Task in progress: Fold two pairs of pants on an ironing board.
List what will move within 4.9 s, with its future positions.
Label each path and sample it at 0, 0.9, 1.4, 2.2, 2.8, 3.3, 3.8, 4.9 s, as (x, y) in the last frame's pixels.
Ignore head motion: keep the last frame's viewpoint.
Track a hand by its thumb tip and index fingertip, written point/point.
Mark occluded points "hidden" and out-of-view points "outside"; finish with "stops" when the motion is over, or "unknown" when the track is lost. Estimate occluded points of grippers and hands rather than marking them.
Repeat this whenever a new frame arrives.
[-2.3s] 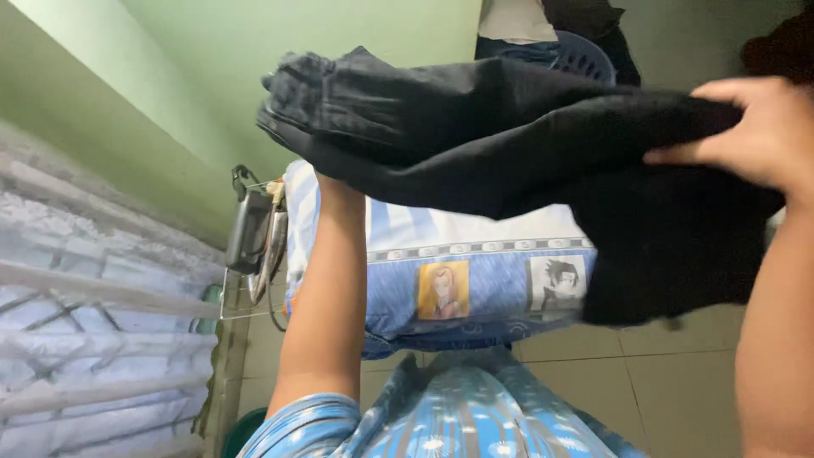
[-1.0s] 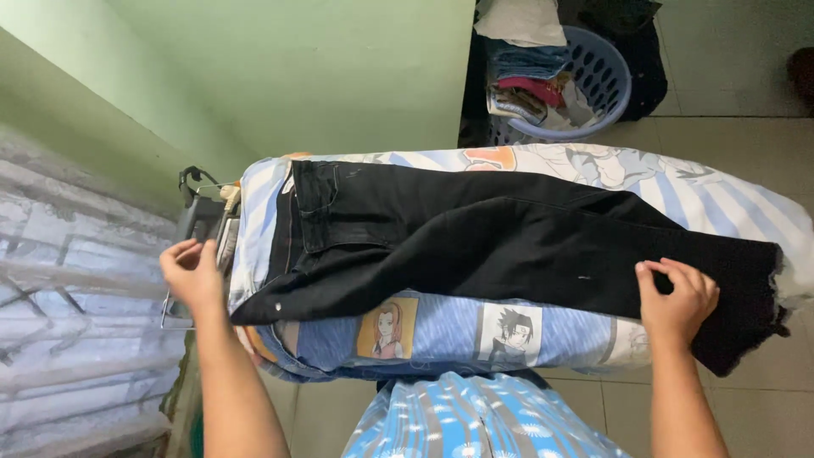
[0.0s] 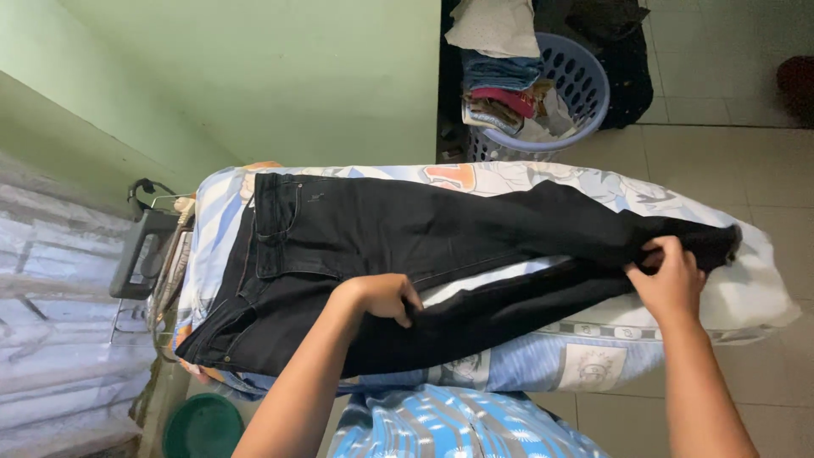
black jeans: (439, 261) (452, 260) (460, 262) (453, 268) (442, 259) (436, 260) (434, 275) (429, 278)
left hand: (414, 320)/(424, 302) (426, 272)/(443, 241) (411, 271)/(434, 241) (271, 212)/(253, 210) (400, 264)/(409, 229) (377, 282)/(415, 251) (410, 259)/(411, 238) (437, 222)/(420, 189)
right hand: (641, 262)/(652, 250) (684, 249)/(680, 228) (714, 259)/(695, 236) (628, 220)/(666, 212) (519, 271)/(542, 267) (660, 237)/(655, 255) (590, 221)/(620, 199) (508, 229)/(514, 193)

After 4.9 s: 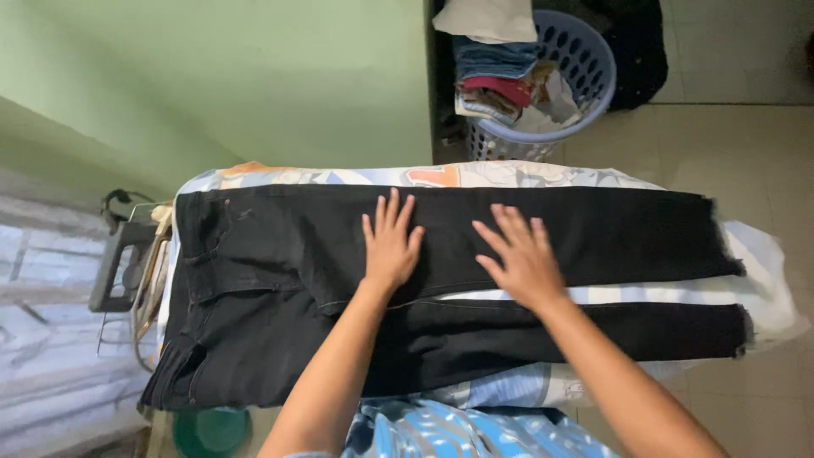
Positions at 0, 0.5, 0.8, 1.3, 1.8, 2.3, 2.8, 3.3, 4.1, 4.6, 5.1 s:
black jeans: (426, 280) (426, 280) (426, 280) (426, 280) (426, 280) (434, 276) (421, 266) (440, 236) (448, 234) (455, 229) (436, 226)
left hand: (422, 235)/(404, 199) (415, 226)/(399, 190) (414, 227)/(398, 191) (321, 222)/(320, 201) (237, 258)/(218, 234) (193, 319)/(169, 318) (143, 304)/(145, 282) (228, 246)/(205, 226) (291, 196)/(289, 176) (372, 288)/(367, 254) (333, 301)/(312, 253)
right hand: (495, 243)/(502, 205) (567, 231)/(603, 203) (587, 233)/(613, 199) (403, 246)/(424, 199) (453, 240)/(460, 199) (630, 360)/(621, 343) (673, 303)/(667, 287) (662, 251)/(700, 228) (668, 214)/(714, 199) (740, 221)/(755, 201) (707, 218)/(709, 203)

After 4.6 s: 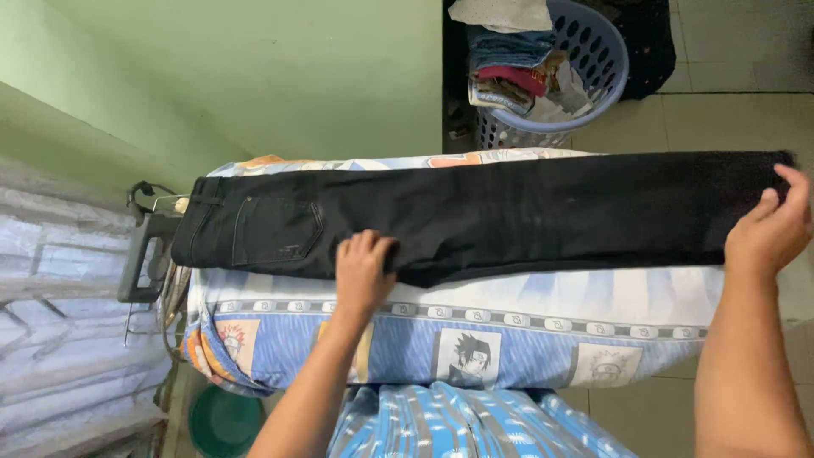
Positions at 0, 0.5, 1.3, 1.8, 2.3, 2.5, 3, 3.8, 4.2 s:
black jeans: (471, 219) (452, 218) (450, 209) (429, 210) (428, 221) (428, 219) (434, 222) (445, 219) (456, 226)
left hand: (399, 273)/(395, 240) (359, 288)/(339, 240) (367, 266)/(338, 259) (351, 298)/(341, 276) (356, 308)/(347, 304) (299, 275)/(293, 274) (186, 194)/(184, 194) (362, 246)/(371, 237) (392, 252)/(400, 221)
right hand: (765, 202)/(781, 182) (729, 201)/(732, 186) (424, 280)/(416, 248) (425, 258)/(428, 248) (388, 305)/(391, 290) (387, 303)/(386, 284) (379, 303)/(378, 292) (448, 271)/(453, 261) (447, 284)/(445, 277)

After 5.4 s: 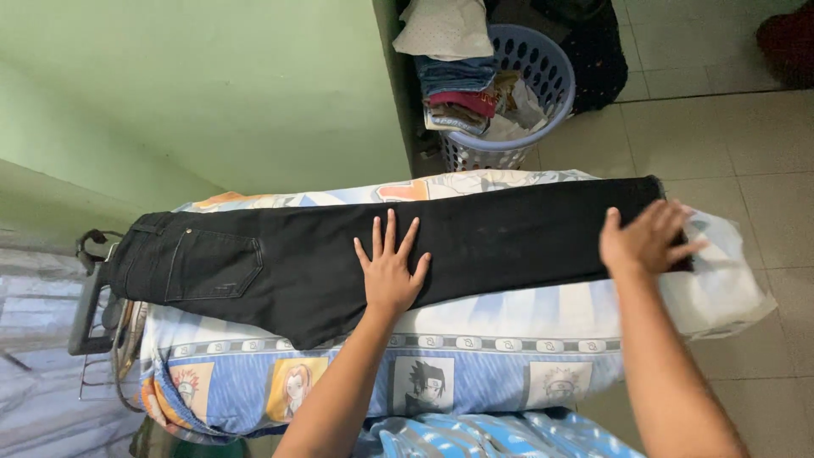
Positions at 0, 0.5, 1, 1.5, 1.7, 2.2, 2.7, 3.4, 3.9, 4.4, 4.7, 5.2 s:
black jeans: (420, 252) (420, 252) (420, 252) (420, 252) (420, 252) (420, 252) (420, 252) (420, 252) (402, 256) (343, 253) (290, 256) (303, 262)
left hand: (428, 256)/(416, 218) (426, 253)/(414, 218) (344, 258)/(355, 241) (259, 256)/(230, 231) (247, 249)/(223, 220) (292, 250)/(290, 219) (319, 236)/(315, 205) (382, 246)/(372, 209) (418, 242)/(398, 205) (434, 321)/(431, 282) (329, 303)/(335, 309) (233, 244)/(207, 237)
right hand: (590, 212)/(636, 191) (580, 207)/(616, 178) (446, 255)/(450, 218) (342, 258)/(352, 221) (334, 276)/(335, 235) (366, 287)/(381, 253) (312, 343)/(304, 327) (606, 239)/(666, 231) (594, 236)/(617, 231) (380, 203)/(392, 197) (313, 277)/(312, 240) (396, 300)/(408, 254)

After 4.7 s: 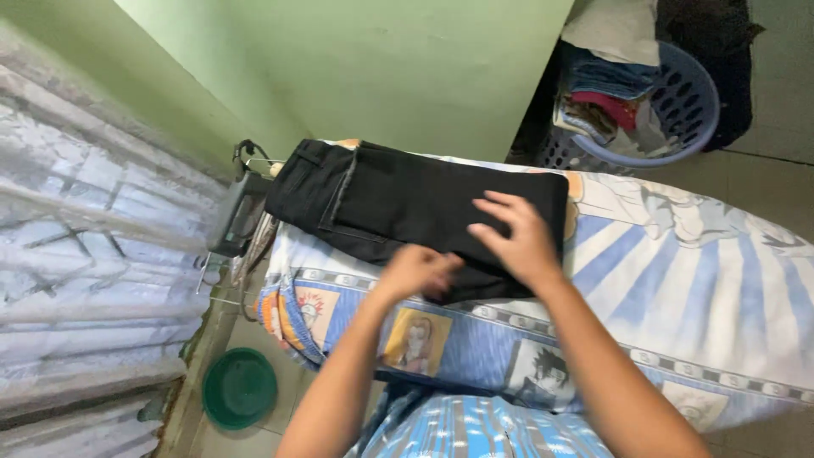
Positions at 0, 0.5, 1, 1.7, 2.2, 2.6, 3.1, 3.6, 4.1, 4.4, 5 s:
black jeans: (426, 216) (424, 226) (421, 224) (420, 220) (420, 220) (457, 228) (581, 260) stops
left hand: (458, 270)/(455, 278) (370, 191)/(345, 178) (349, 170)/(335, 171) (427, 221)/(426, 183) (356, 182)/(337, 150) (376, 189)/(356, 155) (538, 243)/(552, 214) (533, 217)/(527, 179) (583, 257)/(583, 213) (493, 229)/(475, 189) (407, 216)/(401, 220)
right hand: (470, 241)/(475, 205) (523, 286)/(558, 244) (551, 287)/(553, 247) (453, 214)/(457, 187) (543, 218)/(581, 210) (596, 220)/(606, 225) (636, 258)/(648, 236) (577, 238)/(613, 206) (624, 261)/(634, 228) (645, 268)/(685, 235) (518, 239)/(519, 208)

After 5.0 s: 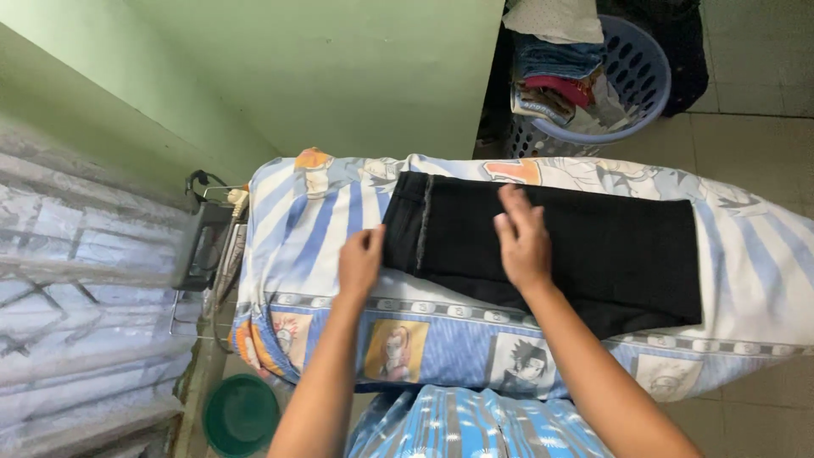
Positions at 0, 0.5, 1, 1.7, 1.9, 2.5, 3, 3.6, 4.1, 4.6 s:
black jeans: (547, 252) (564, 251) (622, 243) (625, 260) (625, 260) (601, 260) (648, 194) (587, 250) (587, 250) (560, 250)
left hand: (373, 226)/(369, 229) (422, 239)/(432, 222) (594, 325)/(602, 243) (589, 246)/(580, 200) (590, 233)/(591, 191) (523, 229)/(517, 199) (583, 210)/(569, 165) (508, 248)/(530, 234) (541, 235)/(526, 198) (494, 217)/(472, 186)
right hand: (481, 235)/(480, 204) (490, 238)/(521, 205) (683, 236)/(604, 212) (642, 246)/(678, 212) (599, 237)/(630, 197) (654, 274)/(692, 248) (687, 236)/(697, 214) (643, 247)/(620, 244) (588, 261)/(615, 219) (658, 314)/(634, 320)

